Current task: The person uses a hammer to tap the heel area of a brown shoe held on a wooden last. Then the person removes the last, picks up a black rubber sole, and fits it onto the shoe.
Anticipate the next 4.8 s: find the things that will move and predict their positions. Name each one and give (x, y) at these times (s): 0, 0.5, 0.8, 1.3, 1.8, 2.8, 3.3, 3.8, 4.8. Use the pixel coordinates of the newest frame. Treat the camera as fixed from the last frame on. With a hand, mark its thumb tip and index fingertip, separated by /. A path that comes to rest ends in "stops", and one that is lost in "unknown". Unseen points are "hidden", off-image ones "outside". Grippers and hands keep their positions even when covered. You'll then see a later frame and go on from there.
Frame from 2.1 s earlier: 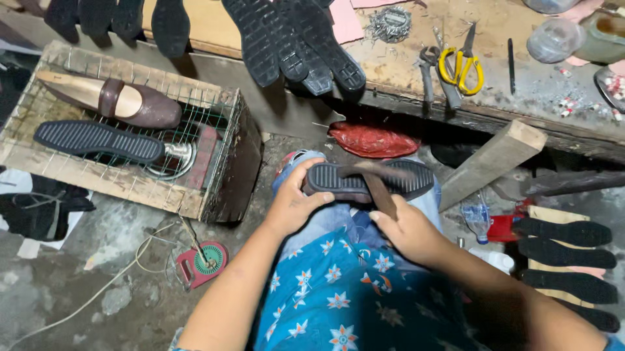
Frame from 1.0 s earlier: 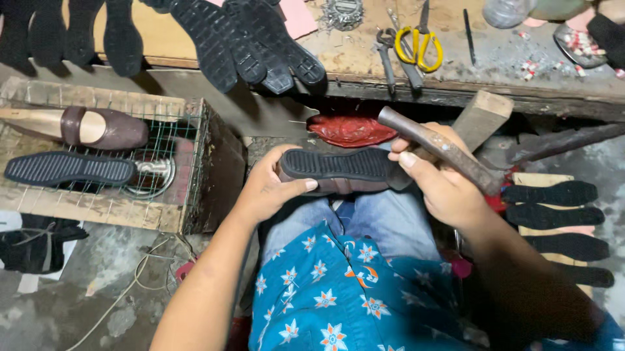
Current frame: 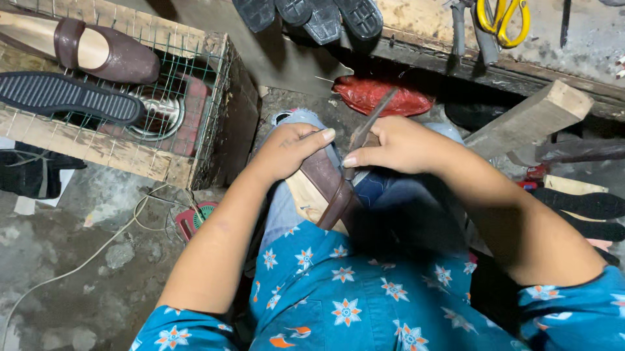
brown shoe with black sole on a wooden last: (327, 189) (332, 198) (332, 198) (309, 174) (307, 179) (313, 180) stops
metal hammer with wooden handle: (370, 125) (398, 162) (378, 151) (377, 144) (380, 188) (362, 186) (361, 183) (359, 181) (350, 182)
left hand: (330, 137)/(323, 155) (325, 133)/(318, 155) (331, 131)/(318, 154) (283, 113)/(283, 125) (280, 120)/(275, 131) (292, 124)/(284, 131) (294, 120)/(286, 127) stops
right hand: (349, 164)/(346, 156) (367, 185)/(359, 177) (357, 183)/(382, 178) (376, 171)/(382, 137) (361, 201)/(356, 184) (346, 188)/(352, 172) (347, 188)/(348, 172) (345, 187)/(343, 169) (343, 183)/(340, 167)

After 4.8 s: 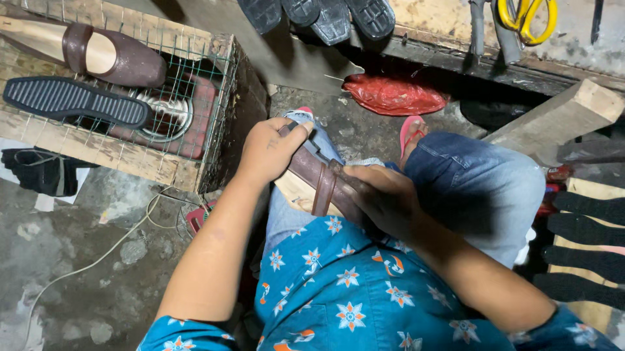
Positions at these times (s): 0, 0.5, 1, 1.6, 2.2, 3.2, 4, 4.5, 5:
brown shoe with black sole on a wooden last: (322, 184) (324, 187) (327, 188) (322, 183) (296, 164) (301, 164) (324, 184) (329, 193) (330, 193)
metal hammer with wooden handle: (359, 191) (397, 228) (382, 180) (397, 195) (380, 206) (386, 216) (371, 154) (368, 191) (363, 181)
left hand: (308, 129)/(299, 133) (309, 130)/(299, 132) (314, 131)/(302, 133) (301, 125)/(296, 134) (267, 101)/(264, 118) (277, 100)/(270, 117) (310, 110)/(305, 133) (311, 118)/(305, 139) (316, 118)/(310, 138)
right hand: (352, 192)/(349, 175) (371, 213)/(366, 192) (365, 210)/(352, 172) (377, 223)/(374, 178) (363, 209)/(362, 182) (368, 215)/(368, 193) (343, 164)/(359, 129) (349, 190)/(343, 173) (345, 181)/(343, 155)

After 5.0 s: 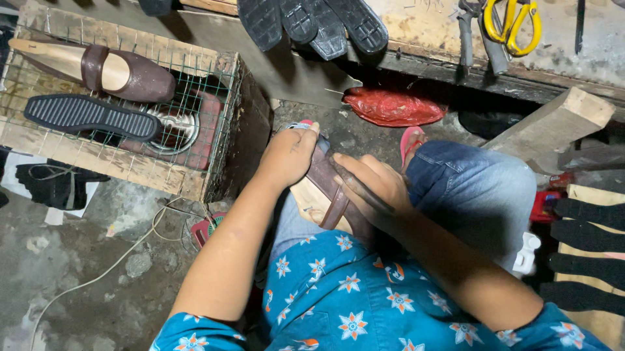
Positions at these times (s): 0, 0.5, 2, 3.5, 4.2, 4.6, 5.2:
brown shoe with black sole on a wooden last: (330, 200) (342, 199) (303, 151) (347, 203) stops
metal hammer with wooden handle: (361, 187) (361, 145) (381, 183) (375, 181) (370, 163) (357, 137) (355, 122)
left hand: (316, 128)/(310, 148) (327, 137)/(329, 149) (319, 168)/(316, 107) (334, 174)/(341, 146) (333, 164)/(343, 141) (330, 161)/(333, 146) (335, 163)/(336, 150)
right hand: (343, 188)/(341, 162) (338, 148)/(335, 125) (343, 172)/(359, 139) (355, 181)/(350, 153) (353, 163)/(348, 141) (340, 147)/(344, 119) (321, 122)/(321, 114)

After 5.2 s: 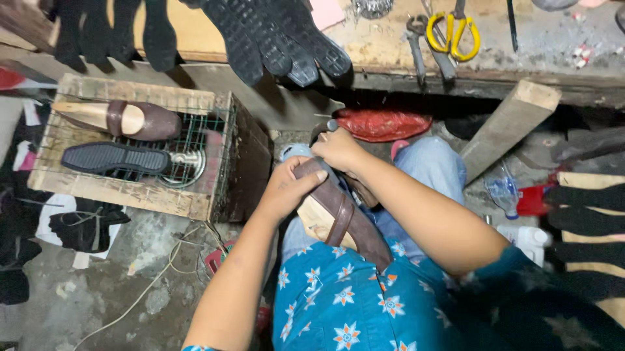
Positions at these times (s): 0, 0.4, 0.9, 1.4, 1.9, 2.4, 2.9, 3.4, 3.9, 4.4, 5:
brown shoe with black sole on a wooden last: (337, 213) (280, 144) (298, 156) (313, 173) (318, 180) (314, 180) (313, 187) (303, 187) (309, 201) (279, 171) (285, 169)
metal hammer with wooden handle: (337, 138) (372, 126) (367, 171) (396, 166) (399, 186) (371, 163) (416, 172) (385, 215) (378, 206) (368, 209) (348, 201)
left hand: (320, 175)/(322, 164) (299, 156)/(279, 100) (312, 166)/(299, 109) (332, 186)/(323, 128) (332, 193)/(324, 138) (336, 199)/(307, 145) (337, 214)/(315, 169) (330, 212)/(315, 177) (274, 193)/(273, 180) (276, 148)/(266, 150) (286, 148)/(272, 150)
right hand: (306, 142)/(306, 135) (340, 130)/(341, 97) (337, 170)/(336, 136) (360, 171)/(359, 138) (361, 183)/(362, 151) (342, 175)/(351, 124) (373, 175)/(378, 142) (355, 218)/(354, 189) (350, 216)/(352, 180) (343, 218)/(340, 193) (328, 208)/(326, 186)

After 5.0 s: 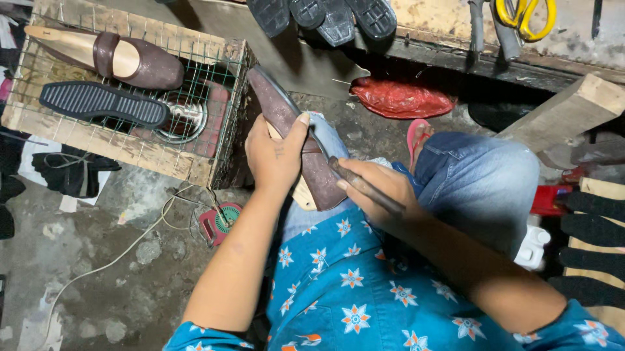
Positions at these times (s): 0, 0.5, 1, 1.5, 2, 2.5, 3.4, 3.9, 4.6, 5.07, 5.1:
brown shoe with black sole on a wooden last: (301, 141) (298, 143) (303, 142) (298, 143) (295, 144) (299, 147) (313, 161) (318, 161) stops
metal hammer with wooden handle: (367, 187) (372, 204) (360, 181) (377, 209) (387, 216) (342, 153) (375, 192) (376, 186) (380, 189) (378, 195) (380, 198)
left hand: (305, 117)/(288, 117) (304, 118)/(286, 118) (309, 120)/(289, 118) (301, 115)/(285, 117) (290, 113)/(280, 118) (298, 116)/(272, 112) (305, 94)/(284, 94) (309, 96)/(287, 97) stops
right hand: (344, 191)/(345, 167) (345, 196)/(347, 174) (340, 181)/(340, 158) (354, 203)/(353, 181) (368, 213)/(370, 182) (321, 156)/(324, 134) (350, 187)/(351, 163) (351, 188)/(353, 166) (357, 190)/(357, 167) stops

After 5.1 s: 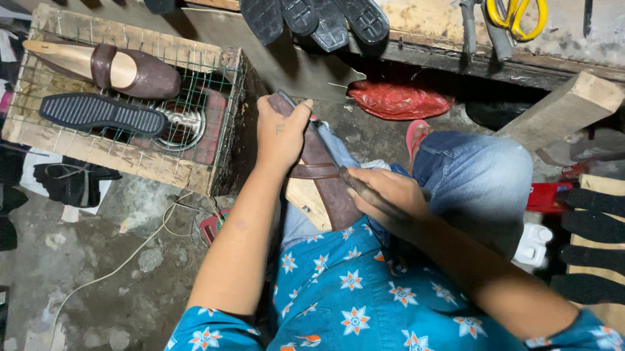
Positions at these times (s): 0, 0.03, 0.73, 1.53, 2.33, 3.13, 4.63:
metal hammer with wooden handle: (376, 198) (378, 201) (379, 204) (375, 198) (373, 192) (382, 194) (408, 226)
right hand: (353, 195)/(351, 173) (353, 197)/(352, 174) (355, 201)/(355, 177) (355, 194)/(354, 170) (351, 193)/(348, 177) (357, 195)/(358, 174) (391, 229)/(380, 205)

